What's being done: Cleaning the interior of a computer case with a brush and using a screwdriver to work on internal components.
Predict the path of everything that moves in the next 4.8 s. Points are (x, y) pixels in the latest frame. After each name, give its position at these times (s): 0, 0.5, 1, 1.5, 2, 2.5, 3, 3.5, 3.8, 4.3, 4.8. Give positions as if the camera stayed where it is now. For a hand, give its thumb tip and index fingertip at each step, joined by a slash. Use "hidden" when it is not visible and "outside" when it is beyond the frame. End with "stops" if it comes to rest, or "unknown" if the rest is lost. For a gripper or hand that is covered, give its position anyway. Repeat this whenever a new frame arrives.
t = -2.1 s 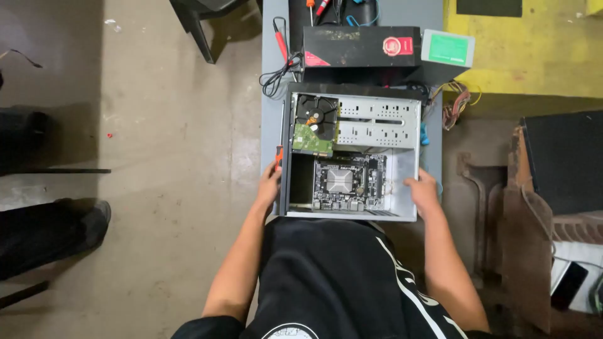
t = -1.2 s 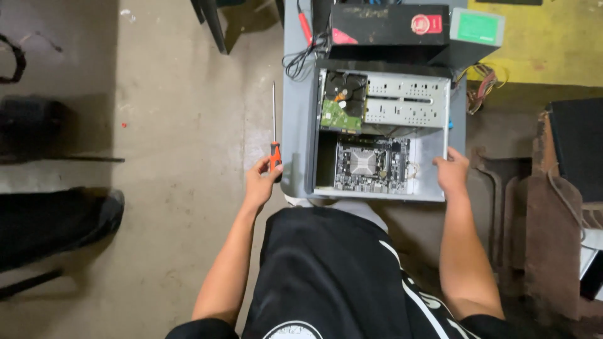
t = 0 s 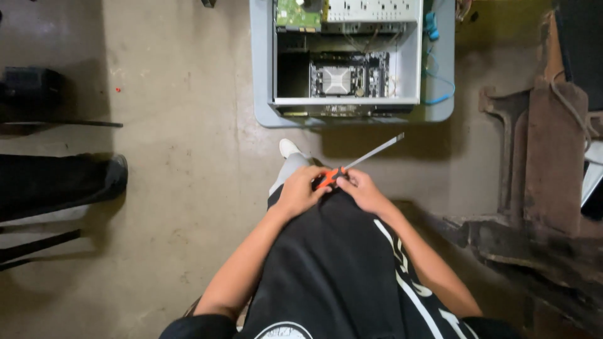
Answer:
long screwdriver with orange and black handle: (351, 166) (370, 156) (389, 129) (402, 61) (407, 25) (408, 24) (408, 17) (409, 13) stops
left hand: (331, 191)/(330, 172) (347, 190)/(345, 166) (332, 170)/(331, 160) (318, 120)/(323, 113) (312, 39)/(314, 31) (387, 76)/(386, 68) (394, 86)/(394, 73) (395, 83)/(393, 72) (397, 83)/(394, 72) (395, 82)/(395, 72) (398, 79)/(397, 68)
right hand: (336, 177)/(335, 179) (351, 170)/(352, 157) (388, 148)/(386, 135) (394, 86)/(412, 70) (400, 45)/(413, 38) (398, 43)/(413, 37) (398, 38)/(413, 32) (402, 35)/(414, 30) (402, 34)/(414, 29) (404, 33)/(415, 29) (410, 29)/(417, 26)

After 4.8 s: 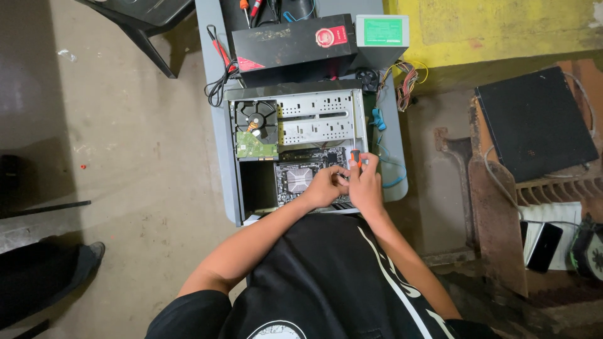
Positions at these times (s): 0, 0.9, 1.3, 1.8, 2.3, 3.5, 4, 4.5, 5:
left hand: (353, 191)/(351, 176) (362, 196)/(355, 181) (361, 190)/(361, 184) (365, 189)/(368, 179) (367, 184)/(362, 173) (371, 176)/(367, 172) (373, 177)/(366, 165) (362, 178)/(372, 161) (369, 175)/(369, 164)
right hand: (355, 163)/(361, 157) (355, 166)/(368, 158) (353, 165)/(370, 157) (367, 180)/(376, 169) (364, 185)/(374, 169) (357, 188)/(378, 173) (356, 189)/(373, 173) (373, 181)/(380, 166) (363, 187)/(371, 165)

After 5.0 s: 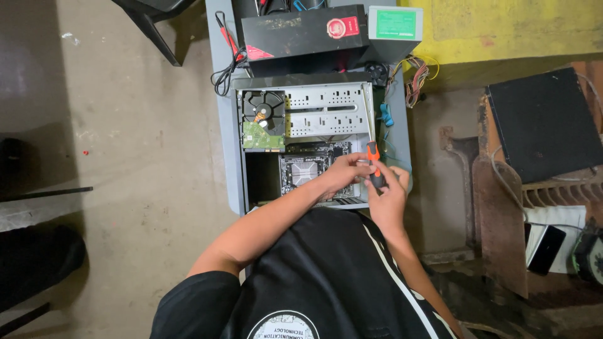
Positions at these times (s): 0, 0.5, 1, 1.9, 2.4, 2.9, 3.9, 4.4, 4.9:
left hand: (374, 170)/(375, 159) (374, 172)/(375, 151) (380, 167)/(380, 152) (373, 162)/(377, 146) (384, 164)/(380, 160) (373, 163)/(373, 161) (383, 176)/(378, 175) stops
right hand: (369, 181)/(377, 160) (381, 169)/(384, 162) (388, 167)/(386, 163) (393, 168)/(385, 159) (385, 176)/(409, 158) (395, 172)/(397, 163) (369, 185)/(383, 170) stops

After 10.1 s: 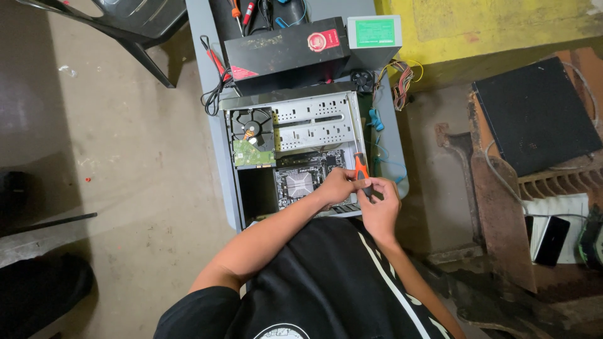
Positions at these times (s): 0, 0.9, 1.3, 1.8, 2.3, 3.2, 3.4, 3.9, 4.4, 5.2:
left hand: (371, 183)/(367, 185) (363, 186)/(367, 179) (354, 189)/(360, 178) (362, 188)/(362, 177) (356, 178)/(353, 171) (353, 178)/(356, 174) (352, 177)/(355, 173) (353, 177)/(356, 173) (352, 177)/(356, 173) (355, 177)/(352, 170)
right hand: (359, 190)/(370, 180) (357, 191)/(362, 184) (349, 193)/(353, 188) (353, 188)/(359, 179) stops

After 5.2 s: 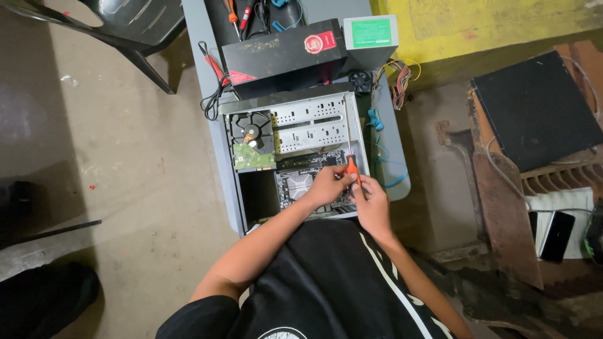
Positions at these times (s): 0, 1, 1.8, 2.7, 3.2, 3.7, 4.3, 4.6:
left hand: (354, 177)/(352, 170) (360, 176)/(355, 162) (356, 173)/(352, 156) (355, 177)/(348, 160) (356, 175)/(349, 158) (356, 174)/(349, 158) (354, 172)/(358, 163) (350, 173)/(357, 168)
right hand: (354, 185)/(357, 176) (360, 180)/(356, 171) (352, 184)/(351, 177) (346, 198)/(346, 191) (347, 195)/(349, 184) (347, 195)/(350, 184) (346, 194)/(360, 179) (343, 195)/(360, 180)

